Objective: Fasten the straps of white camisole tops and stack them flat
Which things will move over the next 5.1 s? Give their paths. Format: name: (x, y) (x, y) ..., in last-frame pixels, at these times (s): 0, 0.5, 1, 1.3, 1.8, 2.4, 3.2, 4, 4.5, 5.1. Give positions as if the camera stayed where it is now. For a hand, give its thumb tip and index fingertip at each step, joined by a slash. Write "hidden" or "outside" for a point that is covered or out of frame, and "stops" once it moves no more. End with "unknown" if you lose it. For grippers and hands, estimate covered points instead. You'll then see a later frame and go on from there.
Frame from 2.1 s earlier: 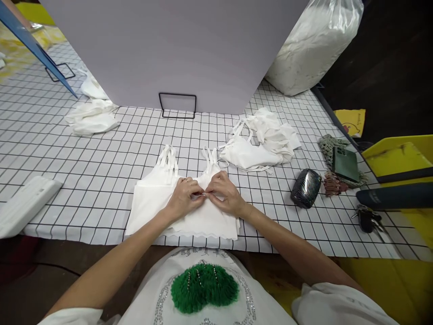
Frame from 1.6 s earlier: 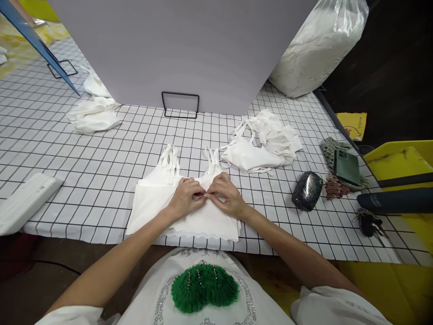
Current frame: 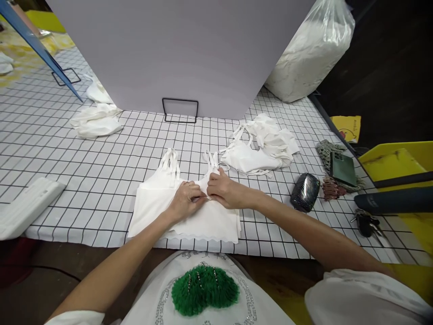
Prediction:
white camisole top: (248, 159) (248, 159) (248, 159) (248, 159) (270, 134) (271, 118) (193, 110) (230, 126) (267, 93) (210, 84)
left hand: (208, 197)/(204, 202) (206, 199)/(205, 199) (192, 215)/(198, 191) (165, 214)/(162, 187) (172, 183)/(173, 162) (309, 56)/(287, 51) (196, 24)/(185, 58) (223, 59)/(224, 90) (189, 82)/(183, 84) (110, 23)/(98, 7)
right hand: (211, 193)/(214, 200) (206, 147)/(218, 156) (204, 215)/(201, 188) (233, 208)/(232, 185) (287, 111)/(284, 116) (293, 33)/(282, 37) (256, 77)/(216, 115) (244, 12)/(232, 48) outside (309, 31)/(316, 15)

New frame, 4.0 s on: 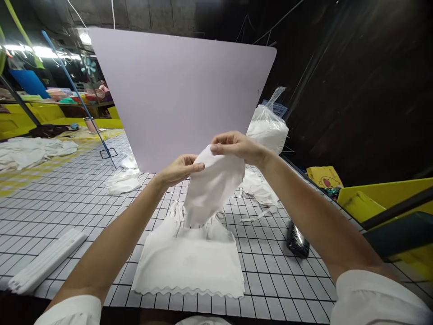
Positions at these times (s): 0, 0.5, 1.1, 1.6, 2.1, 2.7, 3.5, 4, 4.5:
white camisole top: (211, 183) (224, 170) (203, 163) (194, 164) (192, 220) (190, 256) (190, 264) (190, 250) (186, 252)
left hand: (205, 161)/(209, 167) (193, 167)/(190, 166) (162, 145)/(157, 139) (159, 149)/(154, 145) (153, 224)/(155, 222) (140, 272)/(152, 270) (174, 181)/(168, 183) (180, 184)/(178, 179) (176, 190)/(177, 197)
right hand: (209, 153)/(209, 156) (240, 140)/(243, 141) (241, 145)/(243, 139) (231, 156)/(235, 154) (234, 219)/(233, 219) (232, 290)/(225, 274) (202, 238)/(193, 229) (189, 190)/(186, 194) (181, 192)/(180, 194)

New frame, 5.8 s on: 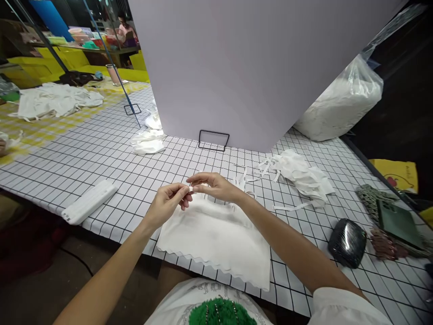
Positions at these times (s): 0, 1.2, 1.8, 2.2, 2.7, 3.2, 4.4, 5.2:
left hand: (190, 187)/(192, 195) (197, 216)/(195, 215) (198, 214)/(195, 217) (198, 214)/(196, 218) (198, 214)/(195, 216) (197, 213)/(195, 215) (196, 212)/(194, 210) (224, 191)/(225, 182)
right hand: (193, 187)/(190, 186) (202, 206)/(203, 210) (199, 209)/(200, 214) (199, 209)/(200, 214) (199, 201)/(207, 204) (196, 198)/(203, 197) (211, 170)/(208, 166) (245, 166)/(245, 168)

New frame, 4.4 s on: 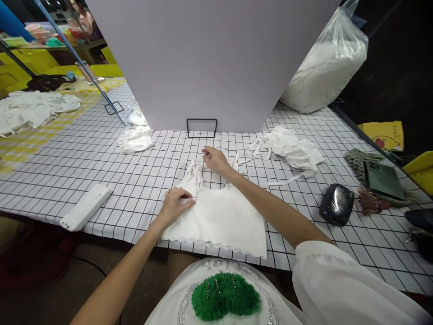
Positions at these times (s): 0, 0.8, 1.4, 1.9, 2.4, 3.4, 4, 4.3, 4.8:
white camisole top: (215, 218) (212, 218) (230, 214) (214, 222) (215, 222) (217, 221) (219, 222) (213, 222) (211, 221)
left hand: (193, 202)/(191, 200) (216, 177)/(217, 168) (246, 182)/(256, 197) (251, 193)/(258, 196) (250, 185)/(254, 188) (238, 202)/(239, 205) (241, 203)/(233, 201) (234, 206)/(232, 201) (232, 209)/(231, 209)
right hand: (202, 159)/(198, 155) (236, 150)/(236, 152) (267, 154)/(263, 156) (254, 208)/(251, 209) (245, 207)/(247, 204) (261, 177)/(253, 180) (236, 204)/(230, 200) (241, 197)/(242, 200) (238, 202)/(239, 207)

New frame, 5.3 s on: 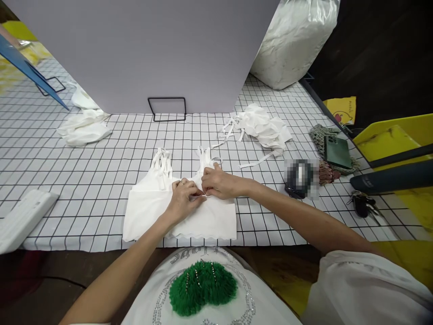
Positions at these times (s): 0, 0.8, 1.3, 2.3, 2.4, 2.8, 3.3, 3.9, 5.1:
white camisole top: (265, 126) (265, 126) (265, 126) (265, 126) (265, 126) (265, 126) (259, 121) (266, 75) (190, 145)
left hand: (205, 197)/(202, 200) (205, 197)/(202, 200) (205, 197)/(202, 200) (203, 196)/(201, 198) (203, 195)/(201, 195) (191, 224)/(189, 196) (160, 199)/(157, 176) (232, 94)/(222, 64) (121, 126)/(130, 122)
right hand: (206, 191)/(211, 197) (206, 190)/(208, 196) (206, 190)/(210, 197) (199, 140)/(203, 149) (202, 141)/(204, 149) (195, 219)/(189, 191) (263, 126)/(263, 123) (264, 4)/(265, 28) (233, 93)/(230, 101)

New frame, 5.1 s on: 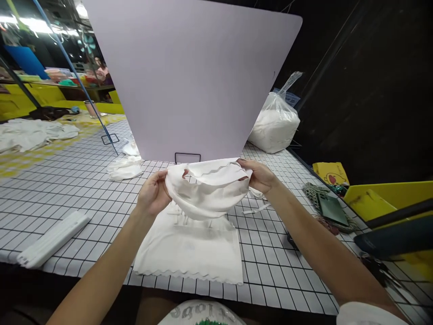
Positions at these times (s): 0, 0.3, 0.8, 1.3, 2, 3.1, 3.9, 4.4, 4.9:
white camisole top: (206, 188) (206, 183) (221, 189) (217, 188) (226, 187) (208, 164) (192, 172) (199, 169) (193, 166)
left hand: (170, 171)/(175, 170) (175, 180)/(166, 184) (202, 170)/(204, 167) (212, 167)/(214, 164) (213, 168)/(213, 168) (204, 128)/(195, 136) (199, 129)/(192, 134) (158, 146)/(152, 148) (158, 151)/(152, 149)
right hand: (236, 160)/(234, 163) (240, 164)/(237, 166) (225, 159)/(214, 153) (228, 163)/(228, 164) (226, 157)/(228, 162) (227, 171)/(225, 166) (213, 175)/(213, 172) (248, 148)/(249, 151) (228, 159)/(236, 161)

